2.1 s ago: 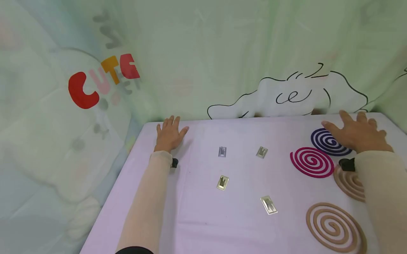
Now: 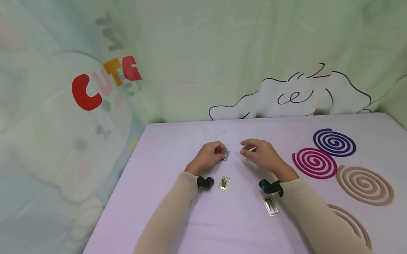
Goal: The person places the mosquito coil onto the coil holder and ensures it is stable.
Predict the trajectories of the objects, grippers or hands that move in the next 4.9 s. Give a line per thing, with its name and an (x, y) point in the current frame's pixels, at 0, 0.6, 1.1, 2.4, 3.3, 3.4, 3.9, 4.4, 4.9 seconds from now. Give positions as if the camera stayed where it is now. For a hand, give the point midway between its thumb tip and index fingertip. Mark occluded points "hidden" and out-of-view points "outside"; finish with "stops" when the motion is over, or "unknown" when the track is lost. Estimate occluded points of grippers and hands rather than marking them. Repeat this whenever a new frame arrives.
small silver metal coil holder: (226, 155) (232, 157) (233, 157) (235, 157) stops
left hand: (234, 153) (240, 154) (242, 155) stops
right hand: (250, 148) (243, 156) (243, 158) (245, 157) (246, 157) (246, 156) (246, 156) (246, 157) (246, 152)

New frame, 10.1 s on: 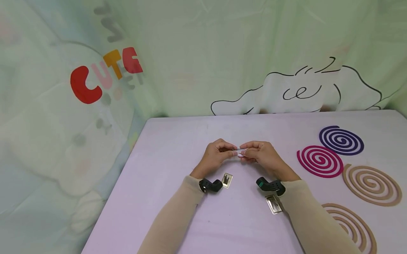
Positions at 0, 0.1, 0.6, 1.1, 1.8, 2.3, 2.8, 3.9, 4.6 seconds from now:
magenta mosquito coil: (321, 161) (321, 161) (321, 161) (321, 161) (321, 161) (321, 161) (318, 161) (300, 158) (280, 153)
right hand: (251, 150) (251, 150) (251, 150) (259, 147) (334, 145) (337, 155) (336, 156) (312, 147) (293, 144)

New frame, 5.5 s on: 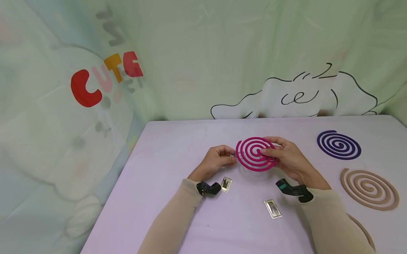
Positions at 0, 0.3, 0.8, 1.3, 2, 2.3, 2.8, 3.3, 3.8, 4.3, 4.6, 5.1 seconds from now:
small silver metal coil holder: (238, 156) (238, 157) (239, 158) (240, 158) (240, 159) (240, 160) (241, 161) (241, 162) (240, 166) stops
magenta mosquito coil: (256, 153) (251, 153) (246, 154) (243, 156) (241, 157) (240, 158) (240, 159) (240, 160) (239, 162) stops
left hand: (245, 157) (246, 158) (246, 160) (244, 160) (245, 162) (245, 160) (244, 160) (245, 162) stops
right hand: (269, 143) (265, 142) (260, 145) (257, 147) (255, 148) (253, 149) (253, 149) (253, 150) (252, 151) stops

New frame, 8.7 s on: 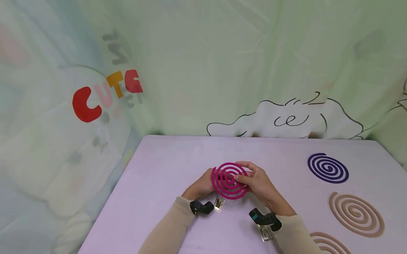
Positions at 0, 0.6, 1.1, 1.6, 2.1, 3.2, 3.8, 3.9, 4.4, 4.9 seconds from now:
left hand: (240, 182) (238, 182) (238, 181) (238, 182) (235, 180) (237, 177) (229, 164) stops

